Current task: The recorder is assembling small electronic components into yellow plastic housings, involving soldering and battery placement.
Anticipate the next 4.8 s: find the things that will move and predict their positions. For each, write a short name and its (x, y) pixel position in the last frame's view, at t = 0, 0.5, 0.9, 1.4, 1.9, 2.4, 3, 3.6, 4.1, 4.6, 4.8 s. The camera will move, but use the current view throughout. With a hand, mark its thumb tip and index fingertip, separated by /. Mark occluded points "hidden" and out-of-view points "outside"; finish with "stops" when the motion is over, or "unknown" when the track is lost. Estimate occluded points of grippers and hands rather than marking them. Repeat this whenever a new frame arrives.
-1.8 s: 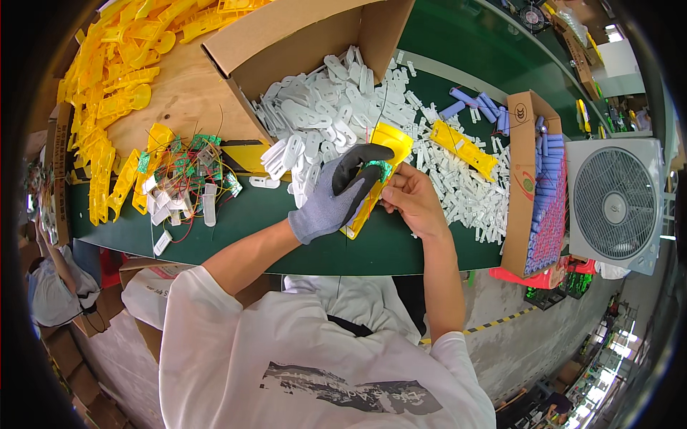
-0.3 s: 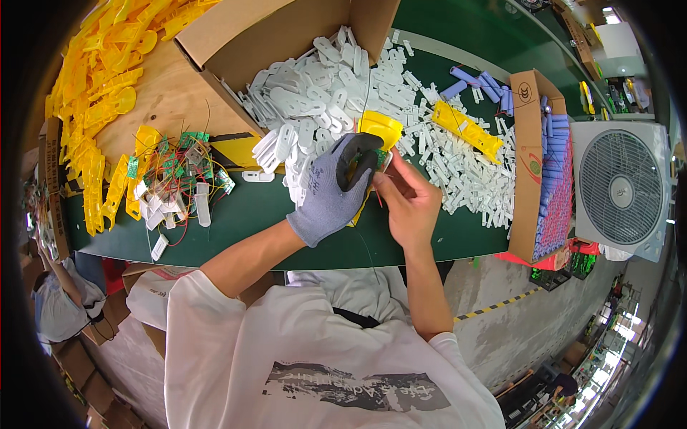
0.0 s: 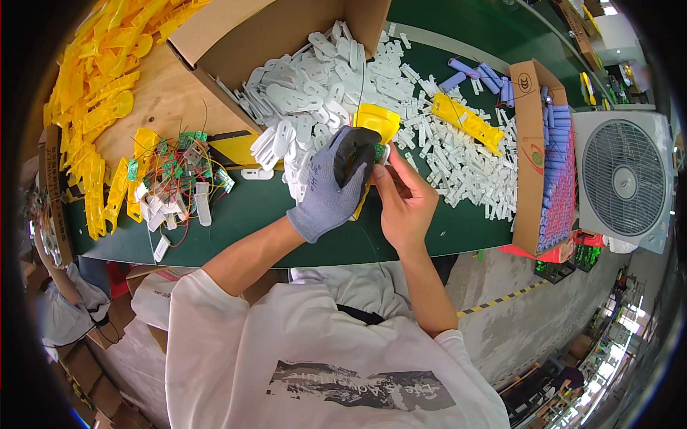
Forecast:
yellow housing with circuit board and battery: (368, 158) (356, 155) (407, 90) outside outside (481, 1) stops
bunch of yellow plastic housings: (114, 191) (114, 191) (114, 191) (114, 191) (114, 191) (114, 191) (128, 166) (141, 122) (152, 115) hidden hidden
left hand: (368, 158)/(372, 142) (357, 163)/(366, 144) (423, 60)/(420, 39) outside outside (454, 242)/(476, 229) (126, 176)/(102, 162) (135, 121)/(116, 121) (161, 126)/(132, 94) unknown
right hand: (376, 172)/(385, 144) (374, 171)/(381, 145) (447, 189)/(445, 172) (453, 278)/(459, 274) (458, 262)/(461, 260) (446, 207)/(455, 199) (472, 220)/(478, 214) (429, 207)/(441, 198) (423, 207)/(433, 196) (419, 210)/(429, 199) (415, 201)/(425, 192)

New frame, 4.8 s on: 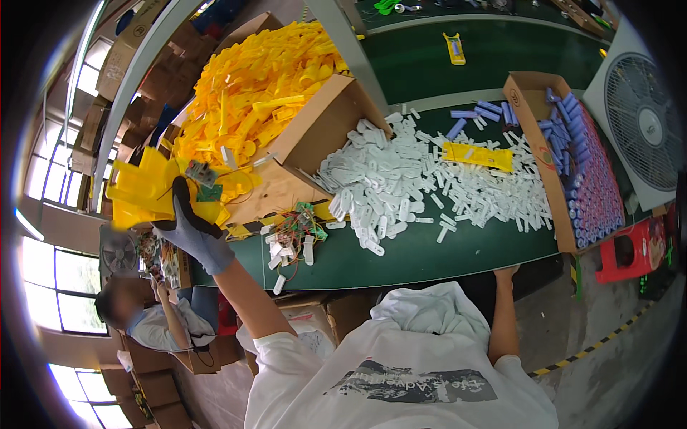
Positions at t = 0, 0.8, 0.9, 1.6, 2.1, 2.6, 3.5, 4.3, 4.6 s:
bunch of yellow plastic housings: (156, 191) (433, 148) (428, 149) stops
tangle of wired circuit boards and white modules: (294, 236) (294, 236) (294, 236) (306, 228) (295, 223) (414, 198) (447, 205) stops
white oblong light module: (279, 284) (279, 284) (279, 284) hidden hidden hidden (321, 222) (418, 180) (453, 174)
left hand: (180, 184)/(161, 180) (434, 140)/(406, 108) (420, 155)/(398, 123) (305, 261)/(285, 246) (272, 197)/(262, 187) (421, 99)/(410, 80) (324, 238)/(318, 220) (426, 190)/(429, 171) (439, 216)/(452, 190)
right hand: (489, 247)/(498, 237) (515, 255)/(519, 249) (492, 236)/(498, 224) (501, 227)/(503, 218) (500, 228)/(501, 222) (493, 231)/(494, 226) (491, 230)/(492, 225) (499, 224)/(503, 215) (451, 206)/(454, 186)

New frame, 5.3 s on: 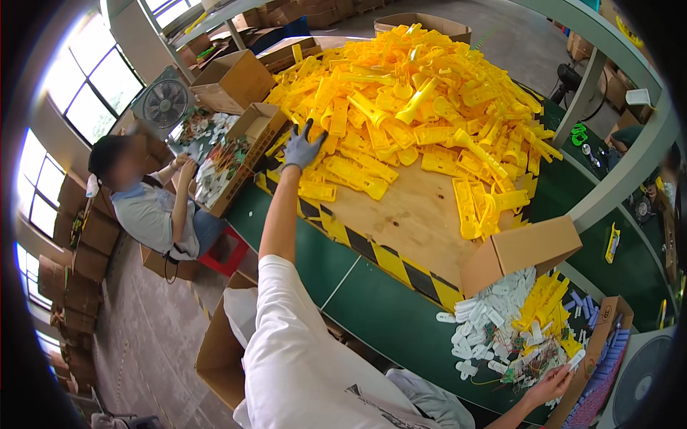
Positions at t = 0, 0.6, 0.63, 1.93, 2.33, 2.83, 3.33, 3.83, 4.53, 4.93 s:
white oblong light module: (576, 359) (569, 363) (570, 367) (554, 380) (563, 374) (572, 367) (610, 352) (592, 354) (581, 363) (601, 343)
large heap of yellow plastic housings: (408, 113) (413, 121) (417, 124) (427, 142) (417, 161) (497, 176) stops
few yellow plastic housings: hidden hidden hidden hidden hidden (301, 268) (320, 251) (487, 292) (528, 282) (528, 282)
yellow plastic housing: hidden hidden hidden hidden hidden hidden (427, 288) (427, 288) (427, 288) (403, 273)
left hand: (322, 136)/(305, 116) (373, 124)/(372, 113) (365, 94)/(361, 85) (455, 104)/(451, 83) (455, 153)/(452, 141) (279, 234)/(256, 218) (316, 245)/(299, 239) (489, 317)/(488, 306) (434, 335)/(461, 314) (384, 295)/(386, 271)
right hand: (569, 365)/(563, 362) (566, 372)/(557, 373) (565, 373)/(556, 375) (553, 380)/(549, 376) (559, 371)/(551, 371) (566, 373)/(564, 366) (601, 360)/(601, 346) (587, 365)/(584, 355) (576, 373)/(578, 362) (596, 359)/(599, 348)

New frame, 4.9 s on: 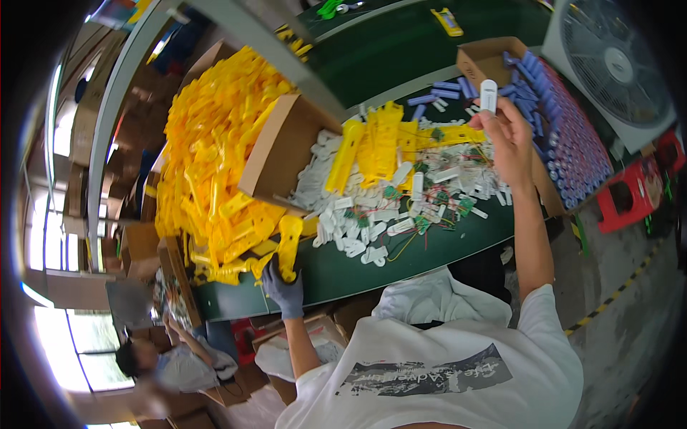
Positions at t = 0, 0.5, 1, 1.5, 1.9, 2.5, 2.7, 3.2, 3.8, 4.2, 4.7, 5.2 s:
tangle of wired circuit boards and white modules: (421, 196) (421, 196) (421, 196) (451, 202) (442, 192) (430, 191) stops
white oblong light module: (488, 97) (491, 102) (491, 140) (451, 225) (451, 225) hidden hidden hidden hidden hidden hidden hidden
yellow plastic housing: (288, 245) (356, 159) (359, 165) stops
yellow plastic housing: (274, 263) (347, 186) (342, 237) (342, 237) (342, 237) (342, 237) (342, 237) (342, 237) (341, 234) (382, 226) (425, 244) (468, 199)
green circuit board with wires and white module: hidden hidden hidden (469, 172) (460, 163) (514, 135) (523, 109) (466, 217) (428, 263) (419, 236) (456, 233) (439, 248)
left hand: (296, 268)/(272, 256) (352, 187)/(329, 165) (464, 184)/(469, 153) (452, 180)/(458, 170) (415, 167)/(416, 157) (437, 202)/(437, 180) (465, 228)/(466, 204) (472, 225)/(477, 197) (352, 253)/(327, 232) (360, 248)/(366, 227) (389, 257)/(409, 248) (416, 237)/(410, 203)
right hand: (486, 115)/(478, 103) (495, 115)/(484, 109) (496, 156)/(487, 142) (486, 182)/(482, 167) (493, 163)/(492, 156) (505, 92)/(516, 100) (525, 88)/(539, 112) (531, 265)/(522, 221) (428, 267)/(429, 262) (422, 245)/(420, 230) (446, 263)/(449, 211) (499, 240)/(483, 224)

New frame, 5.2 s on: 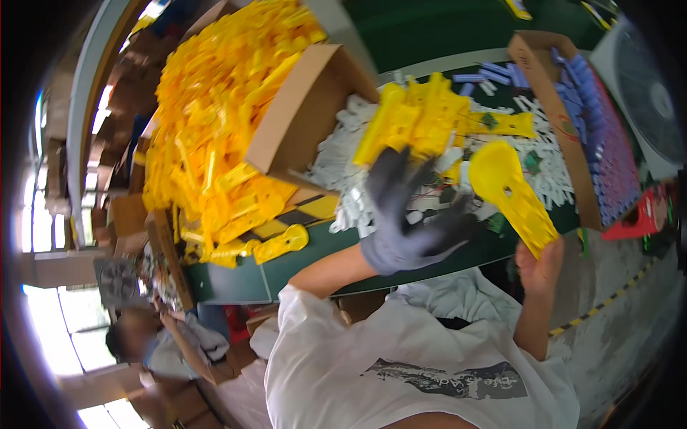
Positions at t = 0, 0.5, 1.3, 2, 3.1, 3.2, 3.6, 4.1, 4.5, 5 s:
yellow plastic housing: (513, 196) (356, 142) (439, 183) (462, 206) (457, 210) (458, 211) (458, 214) (449, 220) (467, 246) (459, 241)
green circuit board with wires and white module: (488, 251) (470, 267) (493, 201) (476, 199) (462, 193) (463, 193) (461, 199) (449, 209) (466, 237) (454, 242)
left hand: (470, 240)/(482, 205) (392, 160)/(399, 130) (443, 207)/(430, 159) (443, 191)/(465, 200) (451, 194)/(457, 196) (452, 194)/(460, 196) (449, 201)/(457, 196) (443, 220)/(441, 194) (467, 238)/(472, 232) (455, 258)/(435, 218)
right hand: (542, 245)/(520, 223) (471, 270)/(467, 227) (507, 201)/(491, 182) (487, 206)/(486, 193) (476, 200)/(475, 208) (473, 201)/(473, 210) (473, 205)/(470, 214) (469, 218)/(468, 226) (552, 195)/(556, 191) (521, 218)/(528, 211)

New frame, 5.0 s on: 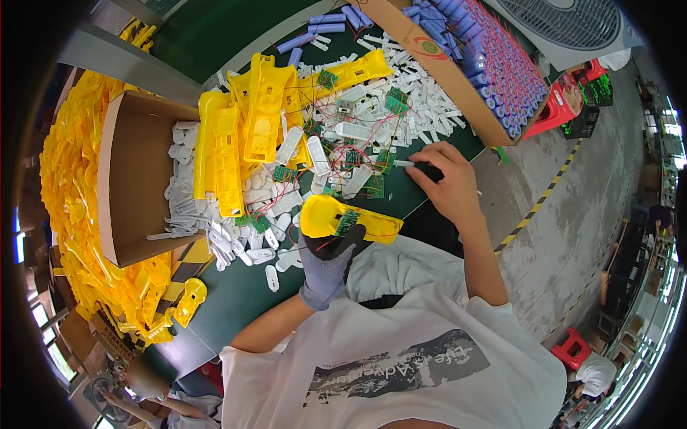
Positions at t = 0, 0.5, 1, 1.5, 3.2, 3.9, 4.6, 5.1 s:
yellow plastic housing: (350, 221) (349, 238) (347, 224) (357, 218) (362, 222) (378, 247) (368, 240) (368, 238)
green circuit board with wires and white module: (347, 222) (330, 238) hidden hidden hidden hidden hidden hidden
small white plastic strip: (405, 163) (409, 189) (412, 197) (392, 200) (395, 212) hidden hidden hidden
left hand: (355, 239)/(316, 206) (335, 247)/(267, 256) (353, 246)/(356, 227) (358, 237)/(356, 218) (350, 235)/(347, 225) (377, 255)/(373, 235) (366, 255)/(361, 239) (362, 254)/(355, 239)
right hand: (413, 168)/(419, 157) (412, 194)/(417, 185) (405, 209)/(412, 200) (405, 214)/(403, 208) (382, 93)/(378, 78) (293, 213)/(283, 196) (299, 193)/(296, 174) (463, 74)/(473, 56)

